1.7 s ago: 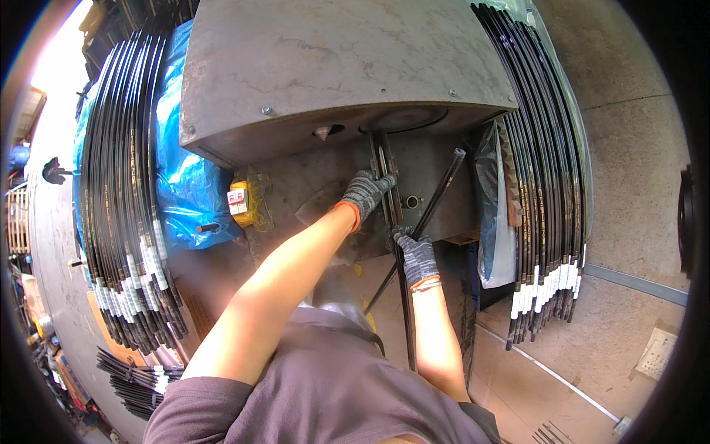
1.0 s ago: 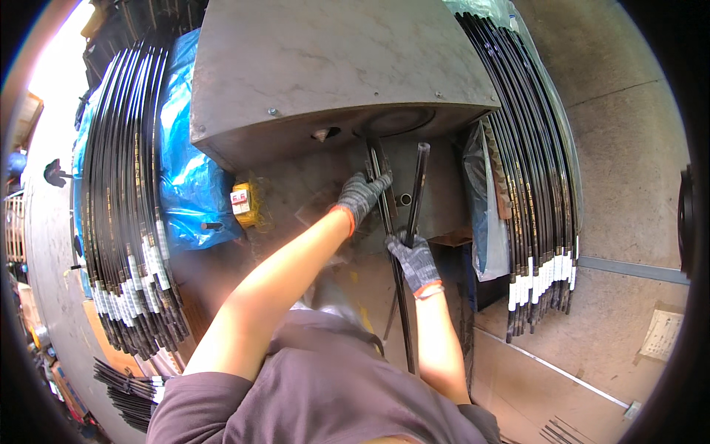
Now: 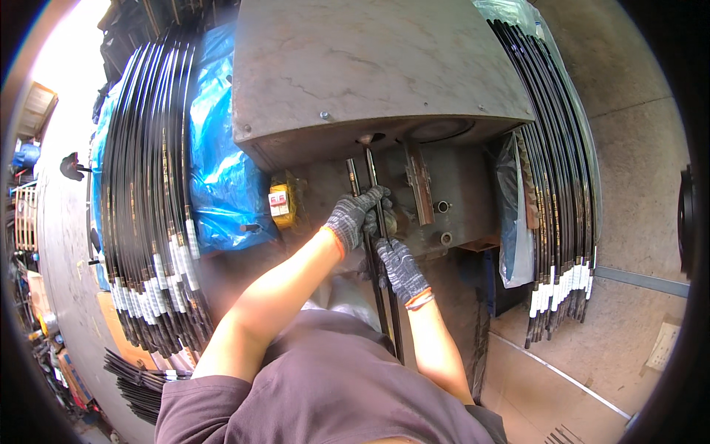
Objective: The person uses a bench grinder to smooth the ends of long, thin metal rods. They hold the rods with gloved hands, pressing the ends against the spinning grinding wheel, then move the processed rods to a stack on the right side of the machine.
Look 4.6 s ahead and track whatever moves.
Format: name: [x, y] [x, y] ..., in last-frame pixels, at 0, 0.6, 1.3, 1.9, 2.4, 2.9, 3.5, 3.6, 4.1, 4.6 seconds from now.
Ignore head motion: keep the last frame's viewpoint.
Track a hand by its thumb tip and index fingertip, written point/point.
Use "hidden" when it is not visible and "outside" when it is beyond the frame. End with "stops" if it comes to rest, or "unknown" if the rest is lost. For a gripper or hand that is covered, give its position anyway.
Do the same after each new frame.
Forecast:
pair of long black metal rods: [384, 264] [382, 258] [391, 258] [392, 257] [436, 262] [449, 251] [454, 247] [453, 250] [455, 270] [458, 262]
left hand: [379, 190]/[387, 195] [379, 189]/[388, 198] [391, 176]/[400, 186] [393, 175]/[400, 185] [439, 190]/[443, 200] [440, 183]/[444, 192] [444, 178]/[448, 190] [445, 178]/[448, 189] [449, 168]/[451, 180] [448, 158]/[448, 170]
right hand: [379, 253]/[376, 247] [379, 253]/[377, 245] [383, 260]/[379, 272] [384, 257]/[381, 268] [439, 266]/[429, 272] [444, 243]/[439, 248] [446, 241]/[446, 248] [442, 241]/[445, 248] [442, 278]/[436, 279] [445, 265]/[442, 269]

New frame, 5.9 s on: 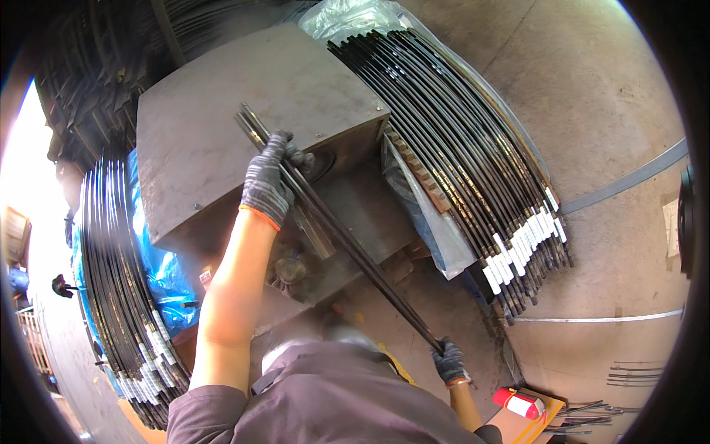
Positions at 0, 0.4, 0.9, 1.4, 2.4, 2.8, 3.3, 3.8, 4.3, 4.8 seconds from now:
pair of long black metal rods: [344, 239] [473, 174] [459, 143] [454, 155] [454, 155] [454, 155] hidden hidden hidden hidden
pair of long black metal rods: hidden hidden hidden [134, 278] [136, 280] [139, 275] [190, 185] [483, 231] [326, 255] [340, 290]
left hand: [287, 136]/[293, 140] [320, 252]/[326, 243] [206, 339]/[199, 330] [162, 314]/[143, 313] [168, 318]/[153, 314] [175, 316]/[156, 315] [183, 290]/[177, 282] [366, 301]/[363, 259] [258, 192]/[268, 181] [300, 219]/[300, 229]
right hand: [430, 350]/[437, 343] [502, 251]/[515, 246] [480, 169]/[499, 159] [506, 208]/[524, 195] [489, 226]/[504, 209] [482, 229]/[492, 212] [491, 183]/[473, 166] [610, 131]/[599, 118] [399, 315]/[400, 313] [380, 326]/[380, 331]

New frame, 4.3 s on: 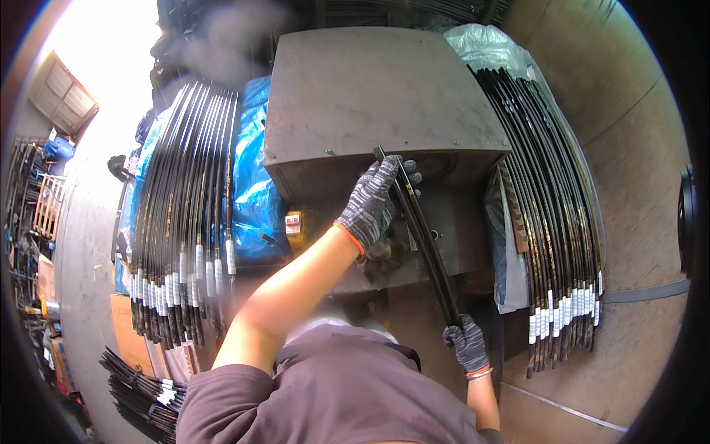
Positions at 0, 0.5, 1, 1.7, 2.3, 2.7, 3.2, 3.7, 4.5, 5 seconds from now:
pair of long black metal rods: [426, 244] [410, 284] [409, 286] [411, 276] [410, 281] [411, 282] [409, 282] [410, 281] [410, 277] [412, 289]
left hand: [397, 165]/[406, 160] [400, 208]/[396, 216] [416, 217]/[409, 229] [414, 212]/[407, 227] [415, 214]/[407, 225] [416, 215]/[409, 224] [414, 214]/[411, 223] [415, 211]/[409, 222] [416, 210]/[409, 223] [400, 201]/[404, 218]
right hand: [452, 325]/[452, 325] [423, 333]/[420, 338] [421, 293]/[415, 299] [416, 275]/[413, 281] [416, 272]/[413, 278] [417, 271]/[414, 275] [415, 272]/[414, 276] [418, 275]/[411, 274] [415, 266]/[414, 268] [407, 294]/[405, 297]

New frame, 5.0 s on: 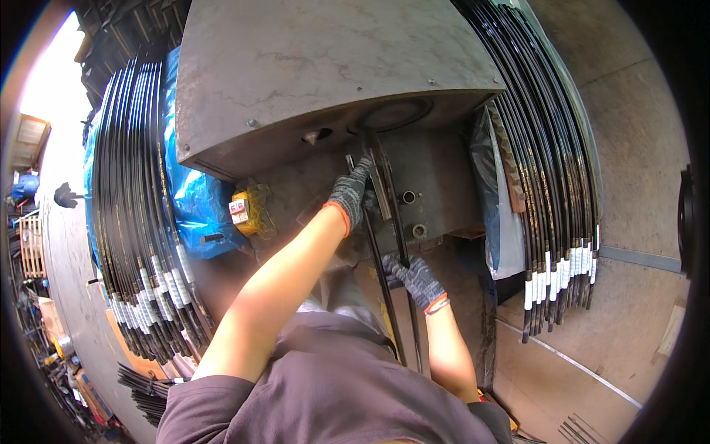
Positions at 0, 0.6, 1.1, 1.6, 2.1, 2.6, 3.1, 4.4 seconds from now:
pair of long black metal rods: [393, 264] [405, 261] [405, 254] [404, 253] [405, 254] [403, 250] [404, 253] [401, 261]
left hand: [369, 156]/[376, 177] [391, 178]/[382, 182] [391, 173]/[380, 184] [390, 171]/[379, 183] [391, 171]/[381, 181] [393, 171]/[378, 182] [389, 165]/[382, 180] [384, 175]/[378, 183]
right hand: [388, 264]/[387, 265] [400, 248]/[398, 250] [401, 239]/[400, 241] [399, 238]/[400, 240] [396, 237]/[400, 238] [396, 230]/[397, 230] [398, 230]/[398, 229] [392, 251]/[391, 255]

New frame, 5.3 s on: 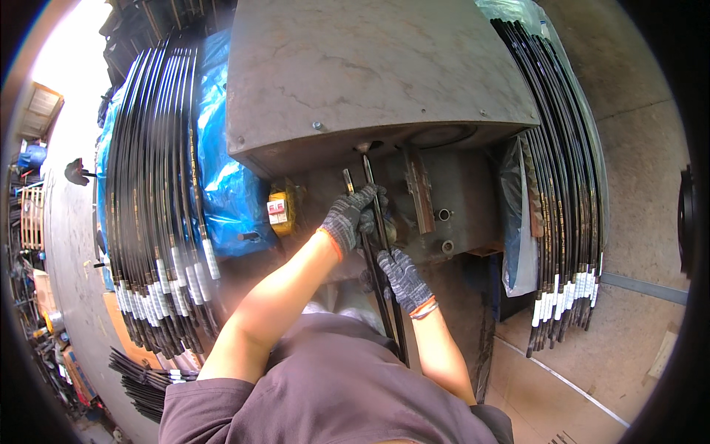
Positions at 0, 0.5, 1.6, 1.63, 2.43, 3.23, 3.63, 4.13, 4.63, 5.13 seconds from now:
pair of long black metal rods: [384, 264] [379, 261] [388, 257] [388, 256] [431, 269] [439, 253] [440, 253] [449, 274] [449, 263] [453, 260]
left hand: [372, 187]/[381, 195] [373, 186]/[382, 196] [385, 172]/[381, 184] [385, 172]/[381, 185] [445, 201]/[448, 212] [441, 172]/[446, 183] [442, 168]/[446, 180] [455, 173]/[455, 187] [450, 163]/[451, 176] [450, 158]/[452, 171]
right hand: [382, 268]/[380, 256] [377, 258]/[372, 266] [382, 269]/[379, 279] [382, 269]/[378, 279] [438, 272]/[433, 265] [447, 253]/[445, 261] [444, 250]/[446, 259] [448, 282]/[442, 283] [444, 265]/[443, 270] [443, 262]/[451, 267]

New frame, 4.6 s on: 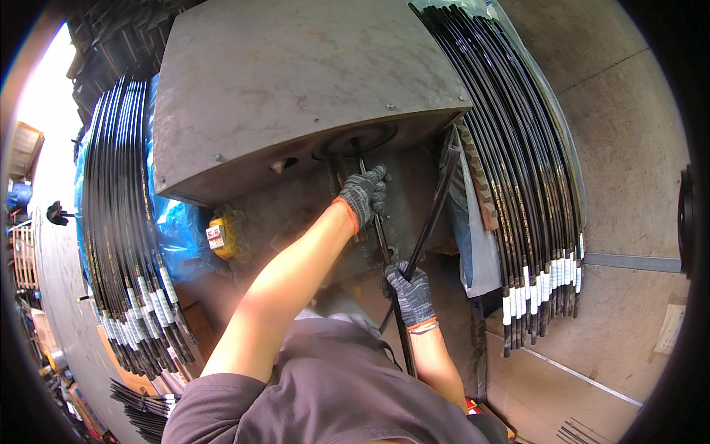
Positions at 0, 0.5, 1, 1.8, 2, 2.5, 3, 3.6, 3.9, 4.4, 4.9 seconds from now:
pair of long black metal rods: [394, 269] [398, 264] [403, 289] [388, 334] [391, 342] [394, 348] [389, 329] [547, 242] [562, 213] [548, 211] [548, 211]
pair of long black metal rods: hidden hidden [148, 231] [148, 231] [148, 231] [148, 231] [148, 231] [148, 231] [148, 231] [144, 221] [143, 212]
left hand: [383, 166]/[387, 178] [383, 160]/[386, 173] [377, 163]/[382, 168] [391, 246]/[400, 226] [394, 252]/[402, 230] [400, 271]/[407, 246] [367, 225]/[366, 207] [299, 216]/[301, 191] [237, 254]/[229, 234] [169, 261]/[144, 253] [161, 255]/[151, 244]
right hand: [388, 271]/[388, 277] [386, 268]/[396, 274] [404, 285]/[397, 288] [399, 329]/[383, 332] [404, 335]/[382, 339] [402, 339]/[381, 339] [394, 346]/[395, 340] [504, 317]/[519, 313] [542, 230]/[556, 231] [532, 223]/[549, 213] [508, 298]/[521, 289]

